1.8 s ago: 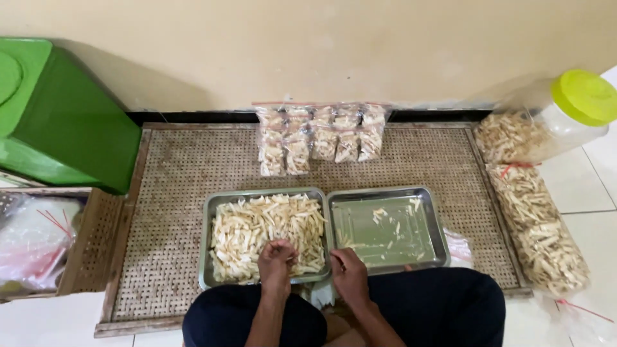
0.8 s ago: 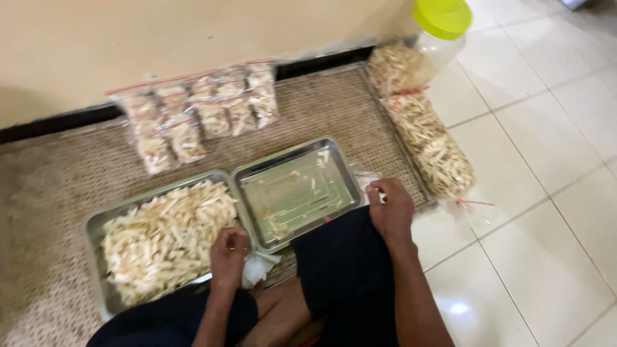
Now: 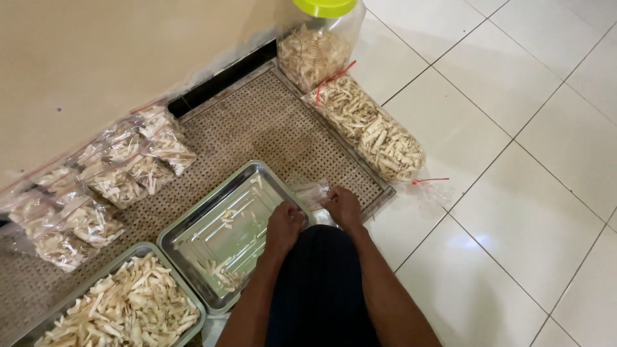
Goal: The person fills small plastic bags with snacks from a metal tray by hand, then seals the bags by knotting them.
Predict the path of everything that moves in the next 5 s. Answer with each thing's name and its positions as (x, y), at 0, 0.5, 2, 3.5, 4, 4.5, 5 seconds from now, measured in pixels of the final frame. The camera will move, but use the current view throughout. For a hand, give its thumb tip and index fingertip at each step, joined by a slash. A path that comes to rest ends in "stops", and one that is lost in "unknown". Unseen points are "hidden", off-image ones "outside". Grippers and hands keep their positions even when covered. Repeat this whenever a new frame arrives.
small clear plastic bag: (312, 196) (318, 190) (312, 227) (231, 219) (281, 233) stops
metal tray full of snack sticks: (121, 310) (121, 310) (121, 310) (272, 213) stops
left hand: (303, 213)/(297, 211) (300, 211)/(295, 209) (317, 228)/(315, 222) (231, 220)/(212, 219) (282, 250)/(284, 241) (266, 245)/(267, 245) (276, 235)/(276, 242)
right hand: (322, 203)/(328, 200) (339, 187)/(339, 192) (317, 233)/(312, 228) (331, 223)/(336, 215) (293, 230)/(287, 213) (298, 229)/(291, 223) (280, 235)/(294, 237)

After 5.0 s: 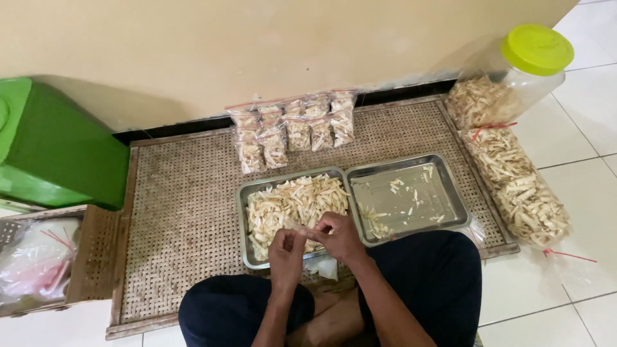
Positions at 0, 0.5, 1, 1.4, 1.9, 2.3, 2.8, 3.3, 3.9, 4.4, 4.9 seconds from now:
small clear plastic bag: (303, 231) (309, 221) (307, 225) (304, 239) (303, 243) (301, 241) (284, 244) (276, 242) (269, 236) (264, 235) (269, 235)
left hand: (302, 235)/(302, 241) (302, 237)/(308, 237) (304, 240)/(310, 242) (303, 244)/(307, 249) (302, 247)/(299, 250) (294, 253)/(289, 261) (284, 255)/(280, 265) (292, 268)/(260, 226) (290, 239)/(264, 218) (285, 238)/(254, 219) (287, 240)/(261, 218)
right hand: (307, 235)/(320, 237) (312, 244)/(311, 242) (309, 247)/(320, 251) (310, 246)/(314, 250) (306, 246)/(307, 248) (315, 235)/(317, 232) (314, 253)/(296, 248) (290, 243)/(286, 239) (286, 221)/(286, 216) (288, 233)/(297, 230) (300, 228)/(301, 230)

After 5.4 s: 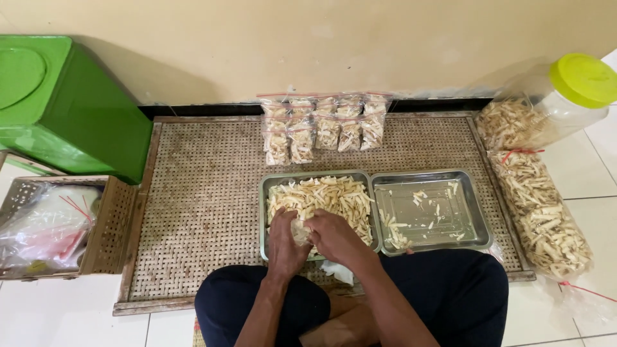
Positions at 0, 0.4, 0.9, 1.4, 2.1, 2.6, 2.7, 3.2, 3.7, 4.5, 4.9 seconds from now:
right hand: (310, 233)/(309, 232) (338, 236)/(343, 230) (331, 238)/(331, 235) (333, 225)/(328, 221) (339, 247)/(346, 249) (349, 235)/(347, 235) (350, 229)/(346, 228) (312, 224)/(310, 217) (335, 245)/(342, 245) (314, 230)/(318, 233) (325, 252)/(333, 247)

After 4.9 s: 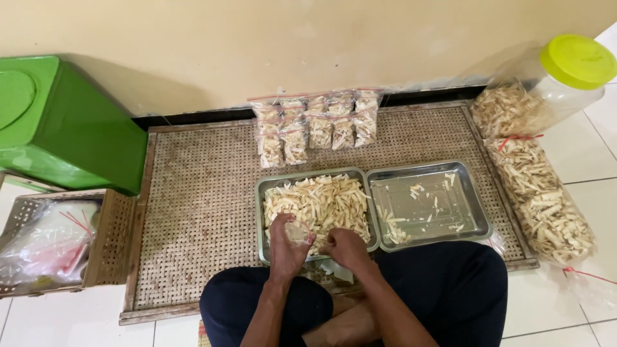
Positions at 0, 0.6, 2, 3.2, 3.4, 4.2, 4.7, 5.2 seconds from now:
right hand: (323, 252)/(332, 247) (336, 235)/(335, 238) (329, 233)/(334, 229) (307, 233)/(309, 234) (315, 226)/(313, 224) (317, 231)/(314, 221) (332, 226)/(333, 226) (301, 235)/(304, 227)

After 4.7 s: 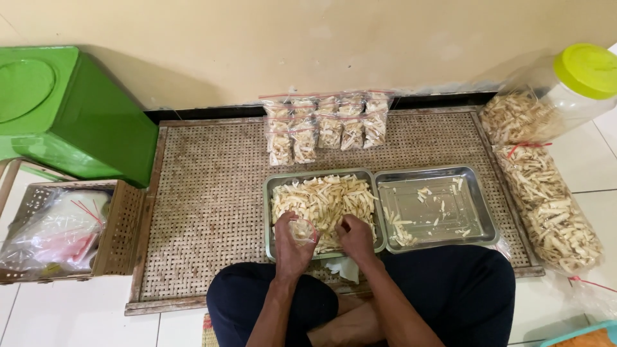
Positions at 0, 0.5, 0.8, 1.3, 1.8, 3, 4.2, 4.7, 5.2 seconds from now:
right hand: (338, 226)/(338, 227) (308, 234)/(312, 226) (344, 224)/(344, 220) (336, 242)/(343, 238) (346, 235)/(347, 232) (332, 248)/(338, 238) (343, 239)/(344, 226) (324, 222)/(327, 206) (313, 230)/(308, 225)

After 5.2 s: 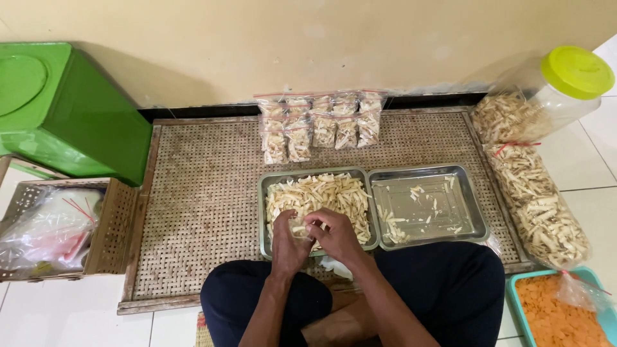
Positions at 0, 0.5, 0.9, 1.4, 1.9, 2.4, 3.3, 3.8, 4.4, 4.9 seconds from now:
right hand: (310, 224)/(304, 219) (301, 236)/(299, 229) (306, 228)/(306, 233) (319, 242)/(320, 233) (327, 236)/(327, 232) (344, 226)/(341, 217) (326, 216)/(323, 210) (332, 232)/(332, 222) (340, 223)/(341, 217) (315, 216)/(317, 211)

